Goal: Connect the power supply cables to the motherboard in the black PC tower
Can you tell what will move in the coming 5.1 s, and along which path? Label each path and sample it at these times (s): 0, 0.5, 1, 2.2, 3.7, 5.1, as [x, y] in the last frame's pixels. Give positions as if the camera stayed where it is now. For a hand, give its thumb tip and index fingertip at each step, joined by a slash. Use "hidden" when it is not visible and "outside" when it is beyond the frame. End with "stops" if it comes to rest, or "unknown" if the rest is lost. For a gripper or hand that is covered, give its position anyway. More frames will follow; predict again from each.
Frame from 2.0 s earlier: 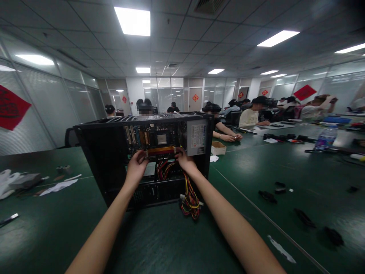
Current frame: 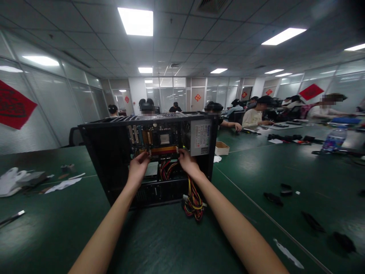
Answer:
black PC tower: [153, 160] [153, 160] [153, 160] [155, 159] [142, 167] [142, 168]
left hand: [150, 158]/[149, 152] [152, 160]/[152, 151] [158, 165]/[156, 152] [159, 168]/[158, 170] [135, 167]/[134, 167] [136, 175]/[136, 180]
right hand: [181, 154]/[177, 150] [180, 155]/[176, 150] [178, 155]/[177, 151] [178, 183]/[189, 180] [134, 207]/[134, 207] [129, 214]/[130, 207]

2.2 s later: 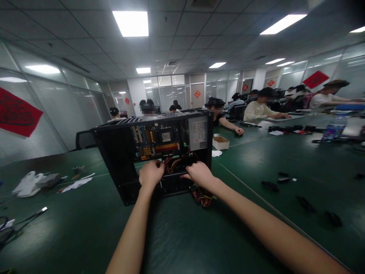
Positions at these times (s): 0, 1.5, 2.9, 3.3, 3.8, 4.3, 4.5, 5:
black PC tower: [158, 155] [147, 162] [147, 163] [147, 164] [148, 163] stops
left hand: [162, 163]/[161, 166] [141, 164]/[139, 165] [142, 171]/[142, 175] [142, 169]/[140, 174] [141, 167]/[138, 171] [141, 168]/[140, 174] [142, 167]/[141, 173] [152, 163]/[151, 171]
right hand: [180, 176]/[190, 173] [142, 198]/[142, 199] [139, 204]/[139, 198] unknown

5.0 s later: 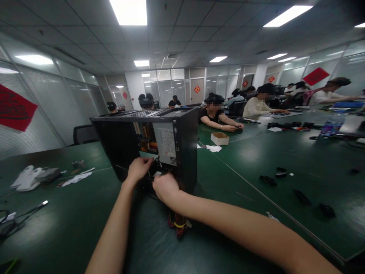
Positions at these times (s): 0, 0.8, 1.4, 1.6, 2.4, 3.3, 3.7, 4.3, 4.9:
black PC tower: [150, 155] [167, 146] [166, 147] [166, 147] [159, 149] [158, 149] [156, 148] [156, 150] [159, 147]
multicolored power cable with black connector: hidden hidden hidden hidden hidden hidden hidden [182, 161] [175, 163]
left hand: [154, 158]/[152, 165] [178, 166]/[173, 165] [178, 164]/[173, 165] [178, 164]/[172, 165] [173, 171]/[166, 173] [177, 173]/[170, 174] [178, 174]/[169, 173] [177, 174]/[171, 172] [177, 173]/[173, 167]
right hand: [156, 185]/[158, 187] [189, 162]/[193, 159] [187, 162]/[193, 159] [187, 161]/[193, 159] [182, 170]/[189, 166] [186, 173]/[186, 166] [183, 174]/[187, 167] [174, 163]/[179, 166] [177, 165]/[176, 168]

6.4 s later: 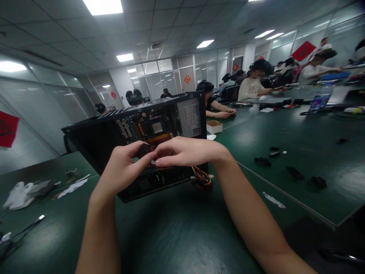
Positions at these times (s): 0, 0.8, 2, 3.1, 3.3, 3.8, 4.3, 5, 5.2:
multicolored power cable with black connector: [153, 155] [157, 148] [157, 153] [151, 151] [151, 151] [152, 153] [151, 155] [152, 162] [152, 162]
left hand: [156, 155]/[152, 156] [158, 158]/[155, 138] [163, 162]/[158, 141] [156, 162]/[150, 141] [156, 163]/[151, 140] [158, 164]/[154, 142] [158, 165]/[155, 143] [157, 171]/[163, 145] [159, 170]/[164, 144]
right hand: [156, 165]/[154, 165] [153, 142]/[164, 156] [148, 144]/[152, 155] [154, 161]/[151, 158] [155, 161]/[150, 159] [156, 163]/[148, 160] [155, 165]/[152, 164] [155, 172]/[153, 170] [157, 172]/[154, 171]

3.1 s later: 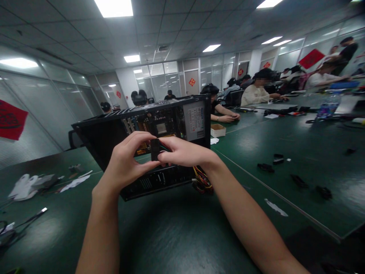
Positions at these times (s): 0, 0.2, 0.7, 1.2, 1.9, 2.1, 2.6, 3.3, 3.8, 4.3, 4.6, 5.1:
multicolored power cable with black connector: [156, 150] [156, 150] [157, 153] [156, 154] [157, 161] [157, 161] [162, 159] [166, 159] [160, 156] [155, 156] stops
left hand: [161, 161]/[156, 141] [161, 162]/[157, 140] [163, 164]/[160, 141] [162, 164]/[161, 143] [161, 170]/[169, 145] [163, 170]/[170, 145] [168, 167]/[168, 148] [170, 165]/[171, 149] [163, 162]/[163, 147] [157, 161]/[157, 144] [158, 161]/[158, 142] [156, 160]/[158, 139]
right hand: [159, 160]/[156, 157] [160, 161]/[155, 158] [161, 163]/[153, 159] [160, 164]/[157, 163] [160, 171]/[158, 169] [161, 171]/[158, 170] [174, 155]/[170, 157] [171, 163]/[170, 162] [165, 163]/[160, 160] [159, 162]/[145, 156] [160, 159]/[147, 154] [158, 158]/[147, 153]

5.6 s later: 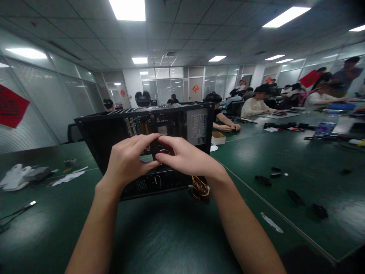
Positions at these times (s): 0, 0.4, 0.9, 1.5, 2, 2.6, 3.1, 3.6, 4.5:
multicolored power cable with black connector: [157, 150] [159, 149] [162, 150] [163, 153] [161, 150] [163, 147] [163, 146] [164, 146] [163, 143]
left hand: [159, 157]/[159, 136] [165, 161]/[160, 134] [167, 161]/[163, 136] [168, 162]/[165, 138] [165, 159]/[164, 137] [165, 156]/[164, 132] [163, 158]/[162, 133] [164, 157]/[162, 134] [163, 155]/[159, 132]
right hand: [158, 156]/[151, 152] [164, 157]/[151, 152] [171, 160]/[154, 153] [172, 159]/[162, 161] [167, 158]/[160, 157] [167, 154]/[154, 149] [167, 153]/[152, 146] [168, 153]/[152, 146] [169, 152]/[151, 139]

